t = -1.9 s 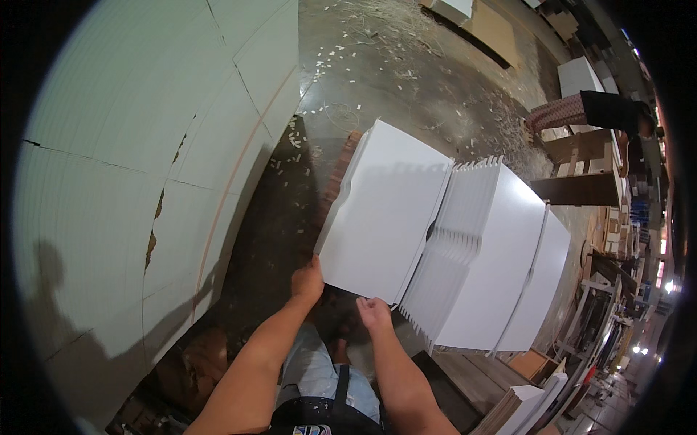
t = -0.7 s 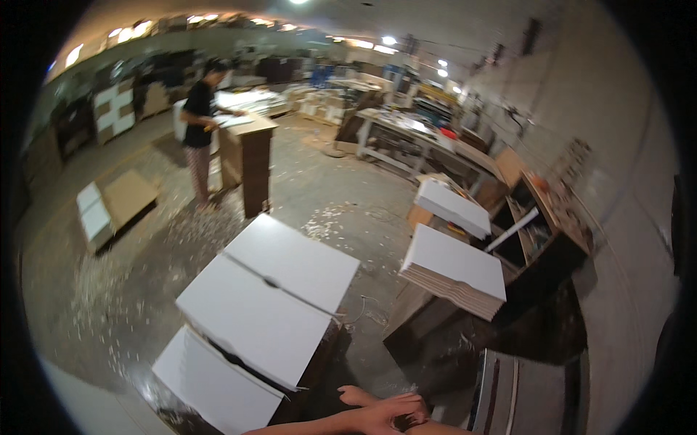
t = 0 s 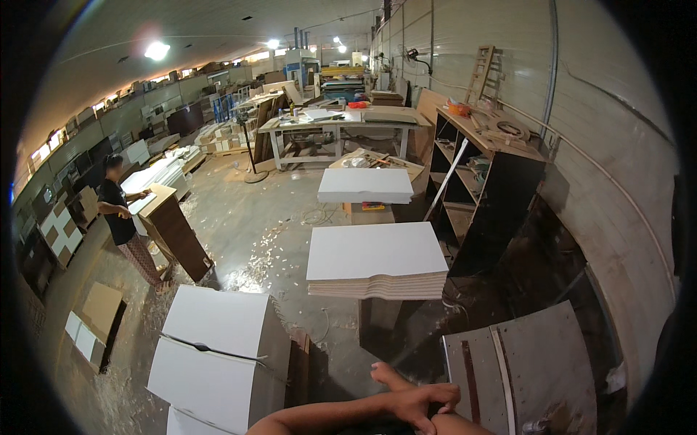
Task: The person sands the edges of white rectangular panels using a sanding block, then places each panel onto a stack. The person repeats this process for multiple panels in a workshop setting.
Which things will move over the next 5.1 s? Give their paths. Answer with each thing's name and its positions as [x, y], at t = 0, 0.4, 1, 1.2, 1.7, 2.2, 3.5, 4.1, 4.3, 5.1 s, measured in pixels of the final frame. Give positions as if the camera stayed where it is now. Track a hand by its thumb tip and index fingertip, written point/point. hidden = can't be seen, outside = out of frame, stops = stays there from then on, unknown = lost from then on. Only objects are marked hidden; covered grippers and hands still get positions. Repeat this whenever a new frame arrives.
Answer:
left hand: outside/[449, 416] [442, 394]/[462, 387] [373, 321]/[406, 326] [373, 315]/[404, 314] [378, 299]/[418, 297] [380, 300]/[433, 288] [385, 310]/[440, 296] [389, 309]/[443, 294] stops
right hand: [370, 374]/[370, 366] [387, 349]/[389, 345] [388, 339]/[388, 340] [390, 337]/[390, 338] [397, 336]/[397, 338] [392, 337]/[391, 338] [396, 337]/[396, 339] stops

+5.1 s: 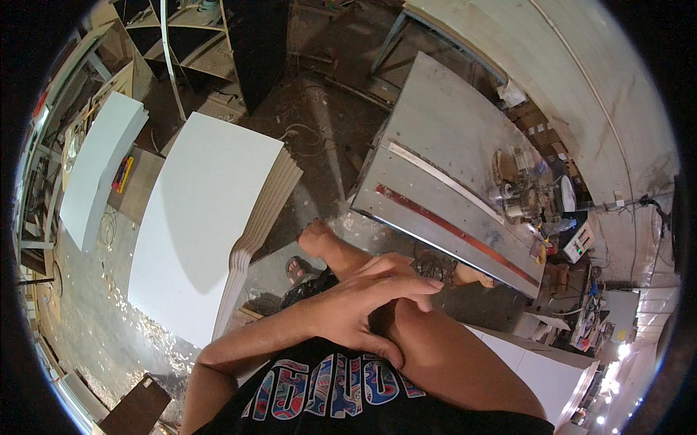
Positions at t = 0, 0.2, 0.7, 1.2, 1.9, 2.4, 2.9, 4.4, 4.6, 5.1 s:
white notched panel: [202, 221] [202, 221] [202, 221] [202, 221] [204, 238] [253, 258] [384, 259] [457, 210] [464, 224] [495, 265]
left hand: [396, 367]/[440, 290] [396, 369]/[441, 294] [400, 364]/[444, 290] [176, 231]/[153, 220] [167, 307]/[153, 311] [229, 340]/[228, 343] [332, 280]/[312, 273] [407, 160]/[400, 138] [410, 184]/[401, 162] [452, 247]/[444, 229]
right hand: [313, 247]/[312, 246] [312, 247]/[313, 246] [310, 246]/[311, 245] [268, 279]/[268, 269] [246, 323]/[250, 329] [318, 321]/[312, 311] [430, 294]/[418, 294] [460, 279]/[450, 276] [471, 285]/[466, 282] [499, 310]/[505, 303]

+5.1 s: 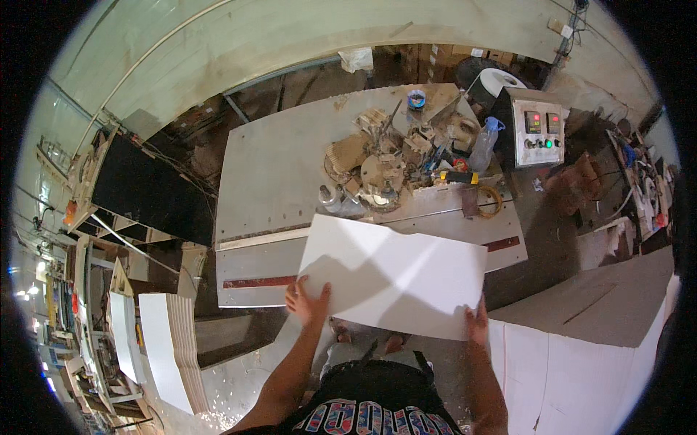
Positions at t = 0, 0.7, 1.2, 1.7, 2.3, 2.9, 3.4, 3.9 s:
white notched panel: [392, 277] [431, 270] [406, 265] [372, 262] [326, 256] [304, 247] [279, 240] [266, 243]
left hand: [328, 287]/[305, 278] [364, 285]/[343, 276] [335, 278]/[317, 280] [303, 274]/[289, 276] [311, 275]/[287, 265] [312, 273]/[297, 267] [279, 260]/[258, 253] [216, 240]/[208, 245]
right hand: [468, 309]/[480, 293] [500, 299]/[509, 284] [482, 290]/[493, 274] [457, 302]/[471, 284] [409, 307]/[431, 292] [364, 329]/[377, 288] [337, 320]/[346, 276] [323, 312]/[326, 270]

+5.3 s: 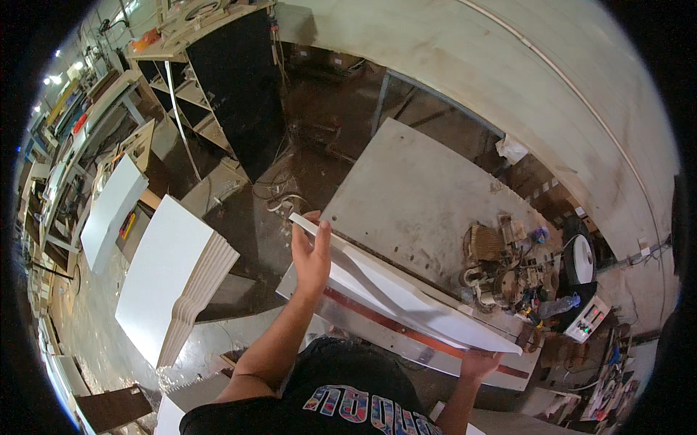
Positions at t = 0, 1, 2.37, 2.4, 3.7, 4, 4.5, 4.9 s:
white notched panel: [397, 294] [395, 293] [392, 293] [393, 293] [410, 308] [405, 309] [394, 315] [389, 304]
left hand: [321, 223]/[318, 216] [307, 227]/[325, 229] [300, 228]/[318, 229] [300, 228]/[318, 229] [296, 231]/[318, 225] [291, 234]/[313, 227] [319, 273]/[315, 258] [316, 302]/[290, 288]
right hand: [506, 348]/[500, 336] [433, 313]/[436, 312] [414, 307]/[415, 304] [414, 307]/[415, 304] [394, 310]/[400, 298] [400, 337]/[410, 316] [457, 359]/[476, 347] [453, 304]/[462, 286]

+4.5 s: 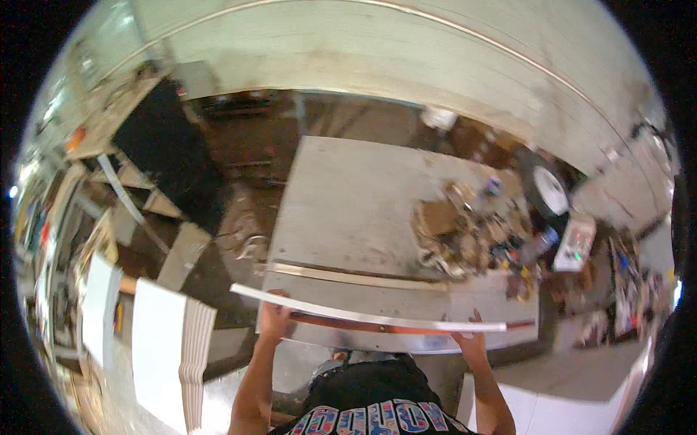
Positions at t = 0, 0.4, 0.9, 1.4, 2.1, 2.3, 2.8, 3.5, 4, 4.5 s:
white notched panel: [368, 318] [350, 307] [335, 420] outside outside outside outside outside outside outside
left hand: [287, 303]/[279, 291] [290, 330]/[264, 325] outside outside outside outside outside outside outside outside
right hand: [451, 335]/[466, 316] [425, 286]/[427, 266] [365, 298]/[355, 277] outside outside outside outside outside outside outside

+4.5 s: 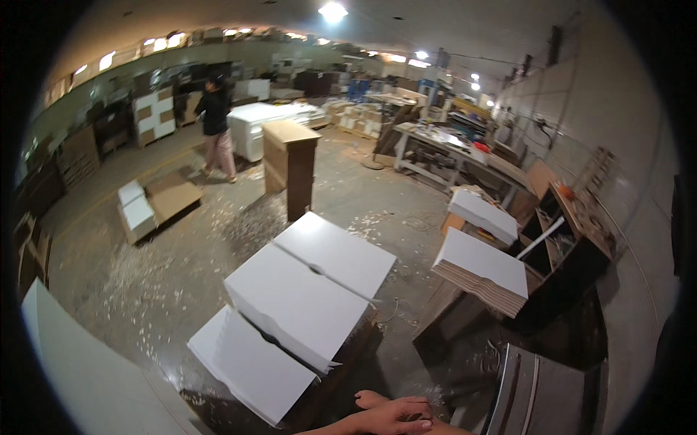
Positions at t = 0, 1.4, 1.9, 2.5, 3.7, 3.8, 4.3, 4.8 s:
white notched panel: [484, 261] [484, 261] [482, 266] [484, 267] [479, 278] [480, 278] [486, 300] [485, 346]
left hand: [428, 424]/[432, 419] [535, 308]/[530, 311] [511, 263]/[513, 268] [515, 270]/[515, 277] [513, 286]/[509, 296] [511, 289]/[508, 299] [499, 303]/[503, 297] [485, 323]/[470, 324]
right hand: [357, 404]/[358, 397] [443, 282]/[446, 271] [436, 257]/[439, 252] [445, 269]/[445, 258] [458, 283]/[455, 288] [459, 283]/[454, 287] [479, 329]/[475, 330] [472, 390]/[467, 392]

